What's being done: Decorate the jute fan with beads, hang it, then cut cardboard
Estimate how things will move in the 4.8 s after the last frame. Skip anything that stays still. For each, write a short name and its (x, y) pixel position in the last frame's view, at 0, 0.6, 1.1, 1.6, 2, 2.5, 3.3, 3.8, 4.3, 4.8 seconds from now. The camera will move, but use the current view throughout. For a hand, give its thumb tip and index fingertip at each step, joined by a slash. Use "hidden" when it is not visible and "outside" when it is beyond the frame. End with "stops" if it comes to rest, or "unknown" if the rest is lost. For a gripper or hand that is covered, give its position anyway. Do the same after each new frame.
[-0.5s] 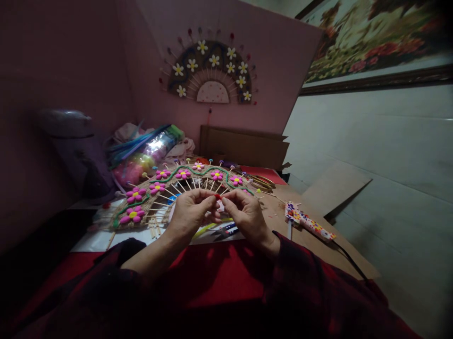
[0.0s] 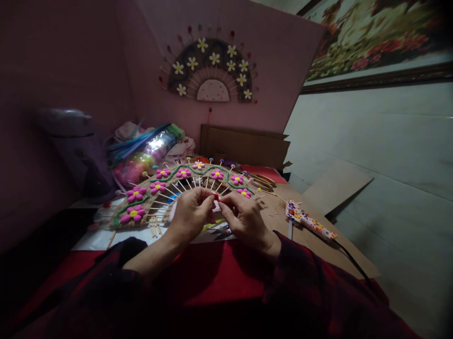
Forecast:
left hand: (217, 197)/(216, 201) (225, 202)/(222, 204) (227, 203)/(224, 210) (229, 205)/(228, 213) (227, 200)/(227, 206) (227, 200)/(222, 207) (222, 202)/(221, 203) (219, 203)/(220, 205) (222, 200)/(223, 199) (218, 203)/(221, 206)
right hand: (223, 205)/(220, 207) (225, 201)/(225, 206) (225, 201)/(221, 202) (224, 197)/(226, 201) (236, 194)/(232, 191) (236, 198)/(231, 195) (219, 202)/(220, 203) (226, 205)/(216, 201) (225, 199)/(226, 196) (225, 204)/(219, 202)

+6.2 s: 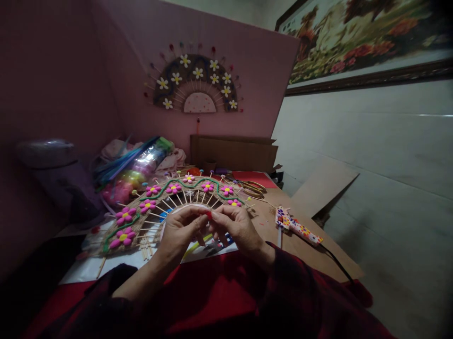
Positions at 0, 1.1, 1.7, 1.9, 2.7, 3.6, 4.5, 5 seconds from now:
floral-patterned hot glue gun: (294, 225) (294, 225) (294, 225) (294, 225) (294, 225) (294, 225) (294, 225) (290, 216)
left hand: (210, 217)/(210, 214) (207, 222)/(209, 225) (209, 217)/(209, 218) (209, 216)/(208, 213) (212, 218)/(212, 222) (211, 224)/(210, 231) (216, 220)/(213, 221) (216, 223)/(212, 223)
right hand: (211, 213)/(211, 224) (210, 222)/(208, 227) (210, 217)/(212, 226) (209, 215)/(213, 226) (212, 216)/(210, 218) (210, 220)/(208, 222) (269, 208)/(260, 201) (297, 227)/(290, 210)

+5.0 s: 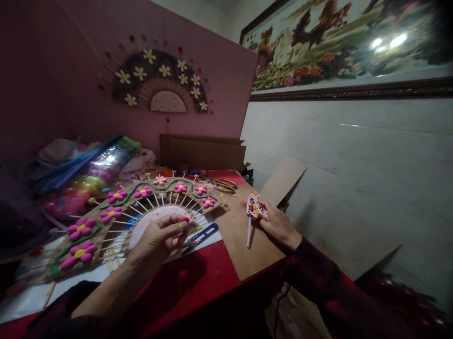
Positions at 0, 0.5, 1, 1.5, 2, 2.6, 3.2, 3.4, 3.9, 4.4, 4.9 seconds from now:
small red bead: (188, 220) (198, 219) (195, 221) (194, 221) (197, 223) (197, 224) stops
floral-patterned hot glue gun: (256, 208) (245, 217) (227, 226) (224, 227) (226, 228) (223, 231) (224, 234) (225, 235) (226, 236) (229, 236) (226, 240)
left hand: (189, 222)/(185, 223) (201, 224)/(198, 222) (199, 223)/(194, 228) (198, 221)/(191, 231) (198, 225)/(197, 229) (199, 224)/(195, 232) stops
right hand: (261, 217)/(256, 202) (247, 222)/(240, 228) (227, 237)/(224, 254) (223, 238)/(222, 252) (227, 237)/(219, 245) (224, 241)/(215, 244) (222, 246)/(216, 256) (222, 246)/(217, 258) (221, 248)/(218, 264) (225, 248)/(219, 259) (222, 257)/(215, 252)

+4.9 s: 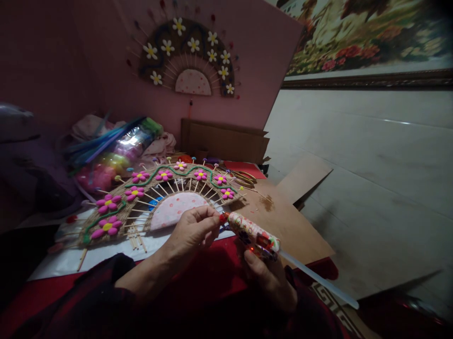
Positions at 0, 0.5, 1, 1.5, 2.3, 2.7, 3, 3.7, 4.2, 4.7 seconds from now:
floral-patterned hot glue gun: (253, 236) (248, 244) (246, 252) (264, 236) (256, 238) (256, 239) (258, 238) (246, 256) (243, 260) (267, 246)
right hand: (244, 253)/(236, 245) (246, 252)/(240, 240) (251, 265)/(242, 238) (254, 251)/(245, 251) (260, 241)/(243, 250) (260, 241)/(242, 249) (263, 240)/(246, 246) (252, 262)/(242, 237) (251, 259)/(241, 241) (260, 263)/(249, 244)

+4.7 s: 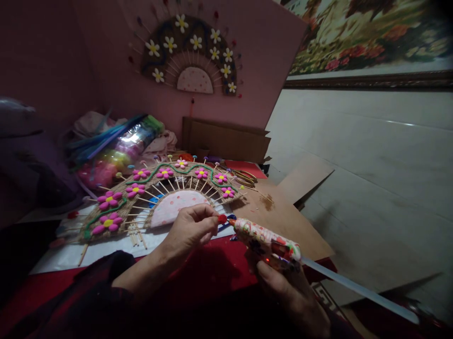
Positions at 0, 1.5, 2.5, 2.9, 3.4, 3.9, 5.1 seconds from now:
floral-patterned hot glue gun: (268, 245) (263, 246) (271, 211) (272, 204) (279, 208) stops

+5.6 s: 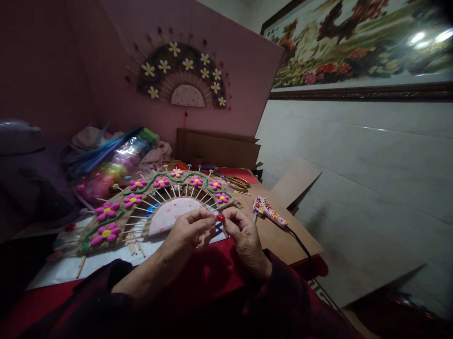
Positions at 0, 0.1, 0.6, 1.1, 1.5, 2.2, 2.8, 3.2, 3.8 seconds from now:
small red bead: (220, 218) (219, 219) (217, 221) (215, 222) (217, 220) (248, 189) (247, 193) stops
left hand: (218, 218)/(214, 221) (219, 218)/(214, 222) (217, 219)/(209, 227) (216, 220)/(207, 227) (216, 220)/(210, 227) (210, 205)/(212, 211) (214, 208)/(213, 212) stops
right hand: (224, 219)/(223, 222) (223, 220)/(223, 223) (222, 221)/(221, 222) (218, 224)/(216, 225) (220, 221)/(220, 224) (251, 190)/(251, 192) (251, 193)/(251, 196) stops

